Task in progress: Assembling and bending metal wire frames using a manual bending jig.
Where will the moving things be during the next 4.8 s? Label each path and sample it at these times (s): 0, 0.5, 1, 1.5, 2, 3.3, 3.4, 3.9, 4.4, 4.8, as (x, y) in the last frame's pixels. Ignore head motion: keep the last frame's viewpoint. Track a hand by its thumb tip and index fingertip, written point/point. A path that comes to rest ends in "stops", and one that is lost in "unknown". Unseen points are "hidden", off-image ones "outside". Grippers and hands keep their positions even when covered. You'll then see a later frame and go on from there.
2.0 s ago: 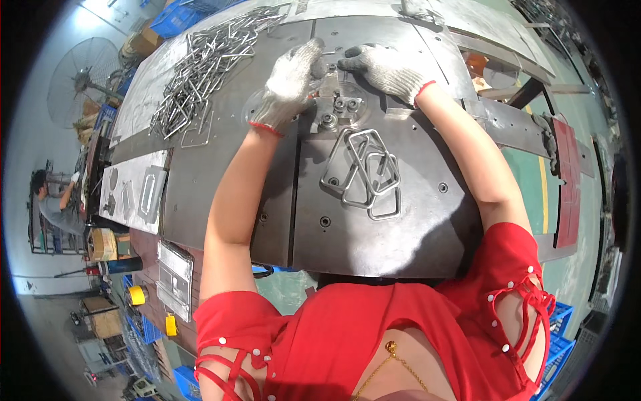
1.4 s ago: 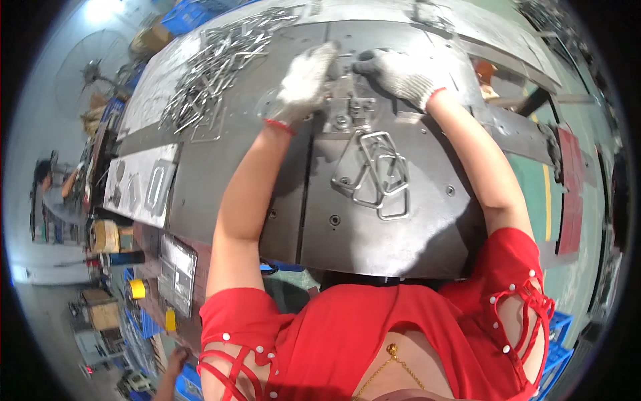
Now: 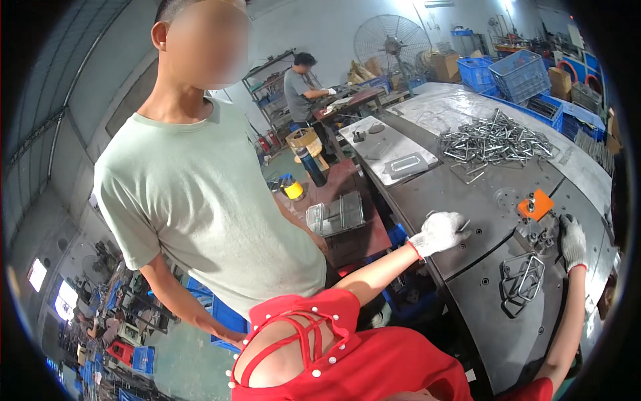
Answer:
bent steel wire piece: (464, 227) (456, 223) (468, 225) (467, 226) hidden hidden (239, 183) (470, 233) (476, 233) (476, 231)
left hand: (470, 234)/(460, 229) (466, 232)/(459, 223) (471, 232)/(461, 228) (471, 233)/(462, 228) (465, 215)/(457, 215) (378, 217)/(377, 208) (269, 192)/(265, 182) (470, 242)/(460, 234) (477, 240)/(468, 233) (477, 240)/(467, 233)
right hand: (567, 229)/(565, 218) (566, 228)/(564, 219) (568, 226)/(566, 217) (569, 228)/(567, 218) (569, 216)/(567, 206) (571, 219)/(569, 211) (565, 218)/(564, 210) (567, 218)/(565, 208) (569, 217)/(565, 202) (566, 216)/(561, 204)

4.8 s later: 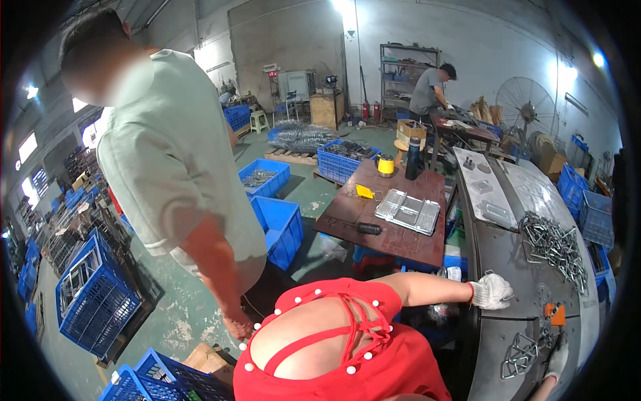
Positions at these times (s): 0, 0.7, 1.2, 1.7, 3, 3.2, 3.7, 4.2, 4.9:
bent steel wire piece: (509, 299) (507, 298) (507, 300) (508, 300) (552, 323) (552, 321) (550, 319) (550, 321) (566, 321)
left hand: (505, 305)/(502, 296) (503, 306)/(500, 297) (502, 307)/(498, 297) (504, 307)/(499, 298) (584, 302)/(585, 310) (585, 300)/(585, 308) (564, 320)/(575, 310) (560, 317)/(571, 310) (555, 325)/(571, 314)

